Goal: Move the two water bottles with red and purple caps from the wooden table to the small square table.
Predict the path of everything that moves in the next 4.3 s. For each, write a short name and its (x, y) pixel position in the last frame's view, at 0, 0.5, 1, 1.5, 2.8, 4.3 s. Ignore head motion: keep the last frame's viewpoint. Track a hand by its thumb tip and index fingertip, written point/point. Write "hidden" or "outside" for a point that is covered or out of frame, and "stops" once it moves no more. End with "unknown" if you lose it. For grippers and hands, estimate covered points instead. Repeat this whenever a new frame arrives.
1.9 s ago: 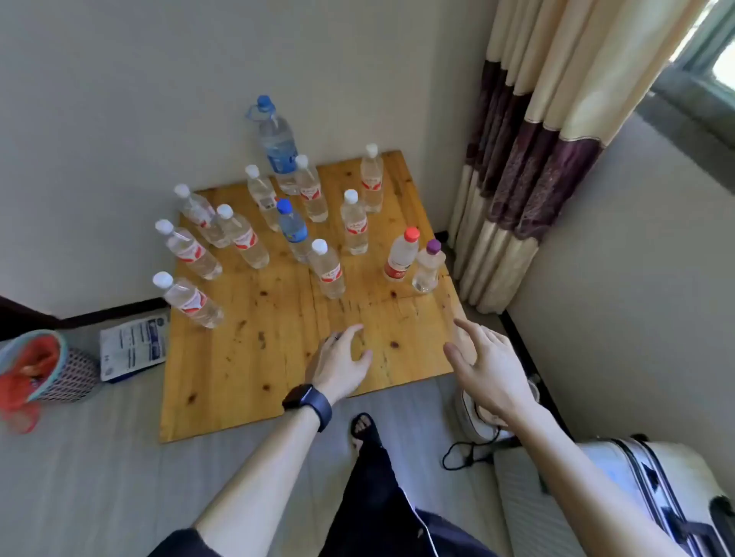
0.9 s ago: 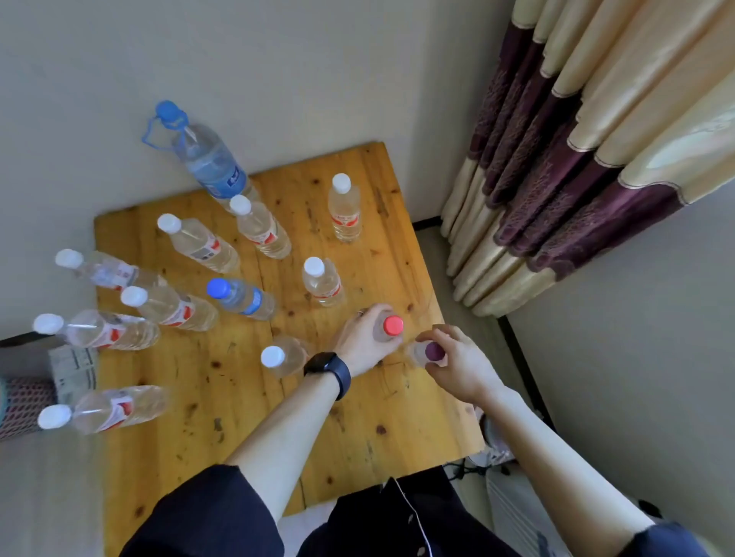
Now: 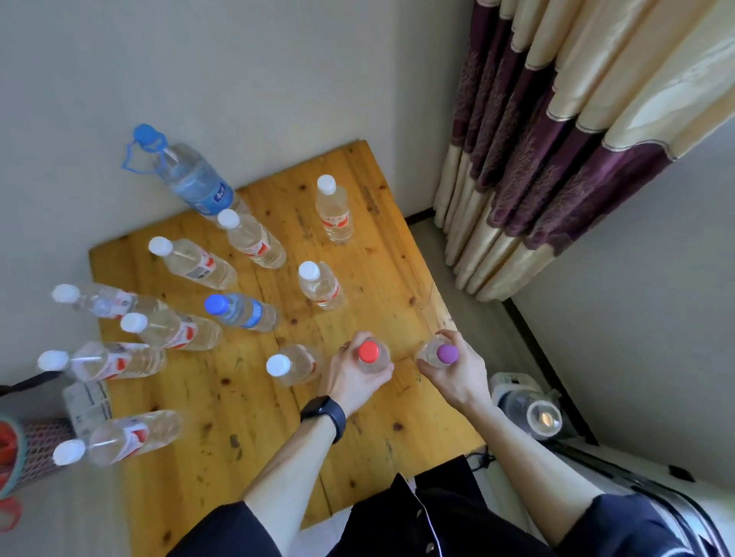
red-capped water bottle: (371, 354) (381, 450) outside hidden hidden hidden
purple-capped water bottle: (439, 353) (487, 473) outside hidden hidden hidden
left hand: (397, 366)/(378, 342) (409, 445)/(398, 402) outside outside unknown
right hand: (418, 361)/(435, 335) (461, 487)/(489, 459) outside unknown

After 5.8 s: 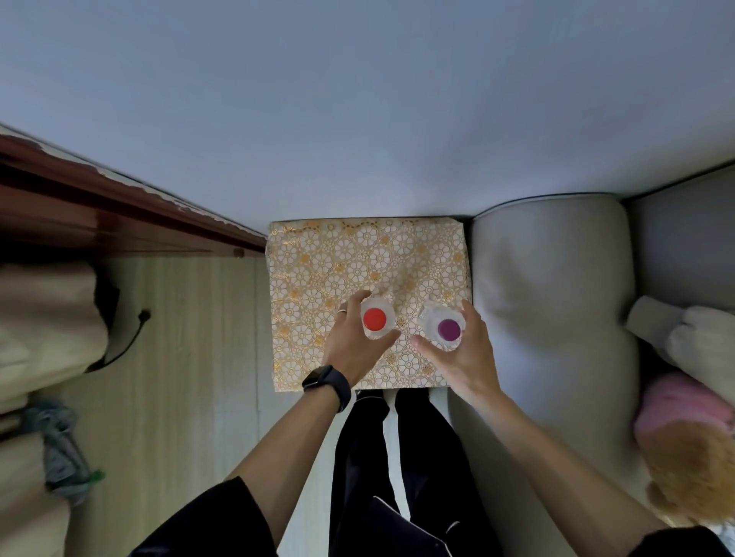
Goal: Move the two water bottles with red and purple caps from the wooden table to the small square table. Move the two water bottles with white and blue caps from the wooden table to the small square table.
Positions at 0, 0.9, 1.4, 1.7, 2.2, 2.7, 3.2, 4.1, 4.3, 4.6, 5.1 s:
red-capped water bottle: (377, 316) (419, 215) (422, 213) (422, 215) (425, 223) (425, 223) hidden hidden hidden hidden hidden
purple-capped water bottle: (443, 325) (463, 214) (462, 210) (462, 213) (481, 230) hidden hidden hidden hidden hidden hidden
left hand: (402, 331)/(368, 291) (434, 229)/(407, 202) (428, 236)/(405, 215) (426, 241)/(398, 213) (357, 329)/(327, 283) outside outside unknown
right hand: (411, 337)/(460, 300) (437, 222)/(458, 212) (443, 217)/(454, 220) (441, 232)/(469, 214) (446, 319)/(435, 304) outside unknown

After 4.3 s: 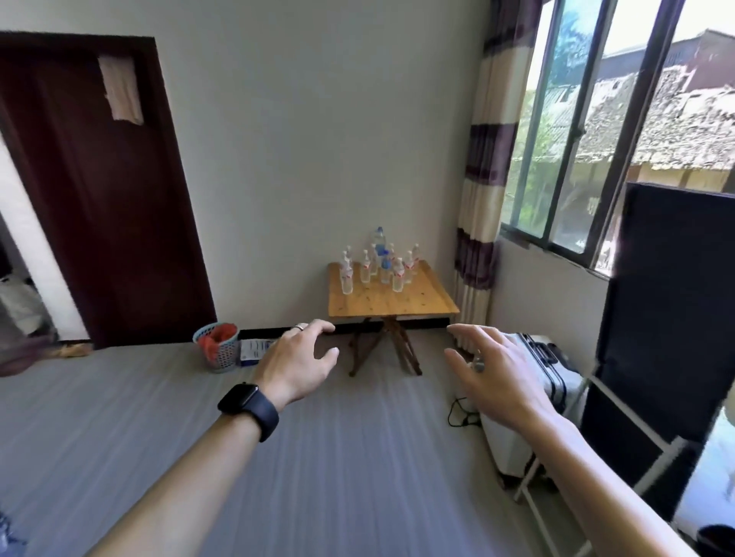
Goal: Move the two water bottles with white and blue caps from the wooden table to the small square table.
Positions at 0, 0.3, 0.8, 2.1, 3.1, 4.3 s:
small blue-capped water bottle: (386, 266) (386, 266) (386, 266) (386, 266) (380, 266) (371, 283)
left hand: (335, 349)/(333, 330) (332, 289)/(330, 277) (368, 255)/(366, 249) (353, 252)/(348, 250) (352, 262)/(349, 261) (361, 268)/(358, 267)
right hand: (448, 351)/(448, 326) (411, 279)/(412, 263) (415, 250)/(416, 241) (383, 244)/(386, 243) (379, 255)/(379, 254) (364, 269)/(370, 267)

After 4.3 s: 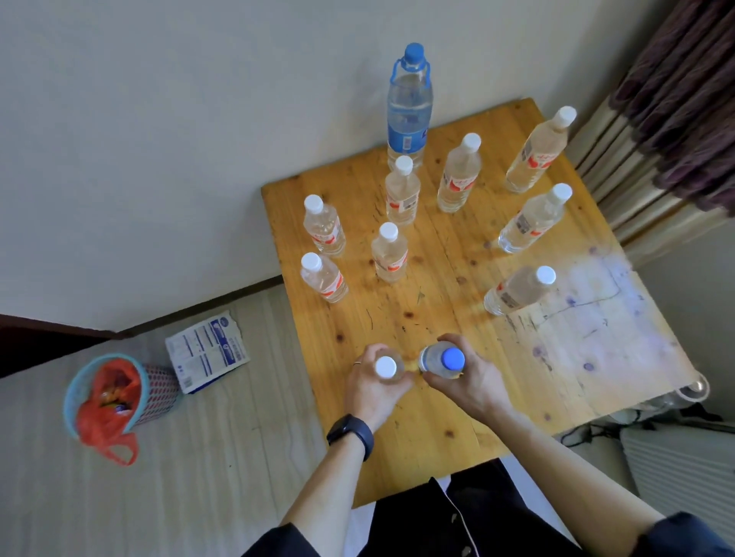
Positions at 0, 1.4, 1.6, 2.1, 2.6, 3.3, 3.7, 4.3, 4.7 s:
white-capped water bottle: (386, 366) outside outside hidden hidden hidden hidden hidden hidden
small blue-capped water bottle: (441, 359) outside hidden hidden hidden hidden hidden hidden hidden
left hand: (416, 376)/(395, 354) outside unknown
right hand: (425, 378)/(440, 345) outside unknown

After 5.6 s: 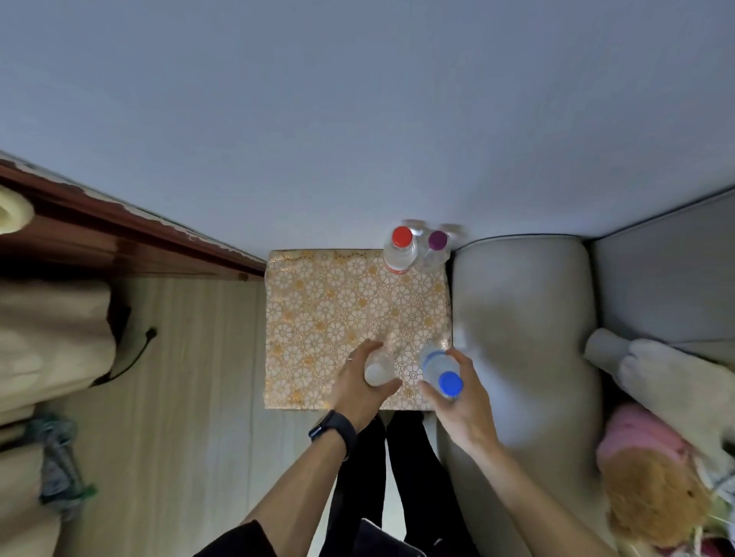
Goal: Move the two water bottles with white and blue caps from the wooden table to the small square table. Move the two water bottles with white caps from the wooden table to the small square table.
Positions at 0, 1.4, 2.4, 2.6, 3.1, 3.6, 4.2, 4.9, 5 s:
white-capped water bottle: (378, 368) (402, 283) (404, 285) (404, 285) (404, 285) hidden hidden hidden hidden
small blue-capped water bottle: (441, 371) (438, 285) (439, 287) (439, 287) (439, 287) hidden hidden hidden hidden
left hand: (406, 380)/(383, 342) (413, 299)/(392, 268) (404, 348)/(384, 320) (352, 386)/(339, 353) outside unknown
right hand: (417, 383)/(444, 352) (420, 301)/(438, 267) (435, 364)/(440, 328) (403, 425)/(391, 398) outside unknown

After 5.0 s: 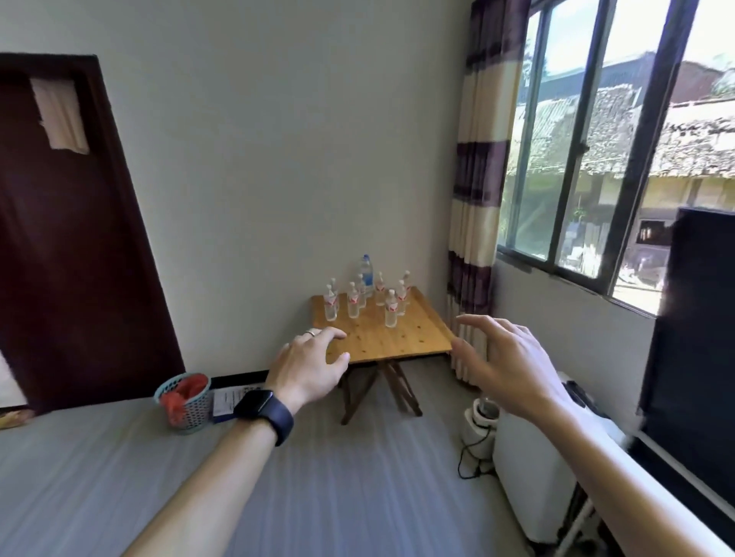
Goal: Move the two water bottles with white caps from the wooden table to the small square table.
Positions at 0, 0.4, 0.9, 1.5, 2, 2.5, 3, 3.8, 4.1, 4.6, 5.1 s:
white-capped water bottle: (390, 309) (390, 309) (390, 309) (390, 309) (390, 309) (390, 308) (382, 313) (381, 324) (381, 329) (380, 327) (412, 315)
white-capped water bottle: (401, 299) (401, 299) (401, 299) (401, 299) (401, 299) (398, 297) (405, 313) (402, 325) (402, 328) (403, 329) (438, 324)
left hand: (347, 352)/(346, 335) (384, 305)/(382, 295) (395, 304)/(393, 301) (396, 291)/(395, 291) (395, 287)/(390, 283) (397, 289)/(392, 290) (385, 294)/(383, 294) (388, 304)/(375, 300) (390, 305)/(380, 307) (388, 305)/(382, 307) (418, 295)/(416, 298)
right hand: (454, 340)/(456, 315) (453, 295)/(454, 282) (447, 292)/(447, 288) (428, 283)/(429, 282) (415, 280)/(416, 281) (395, 282)/(399, 280) (405, 293)/(407, 293) (395, 306)/(405, 304) (392, 308)/(402, 308) (395, 310)/(402, 309) (428, 300)/(438, 301)

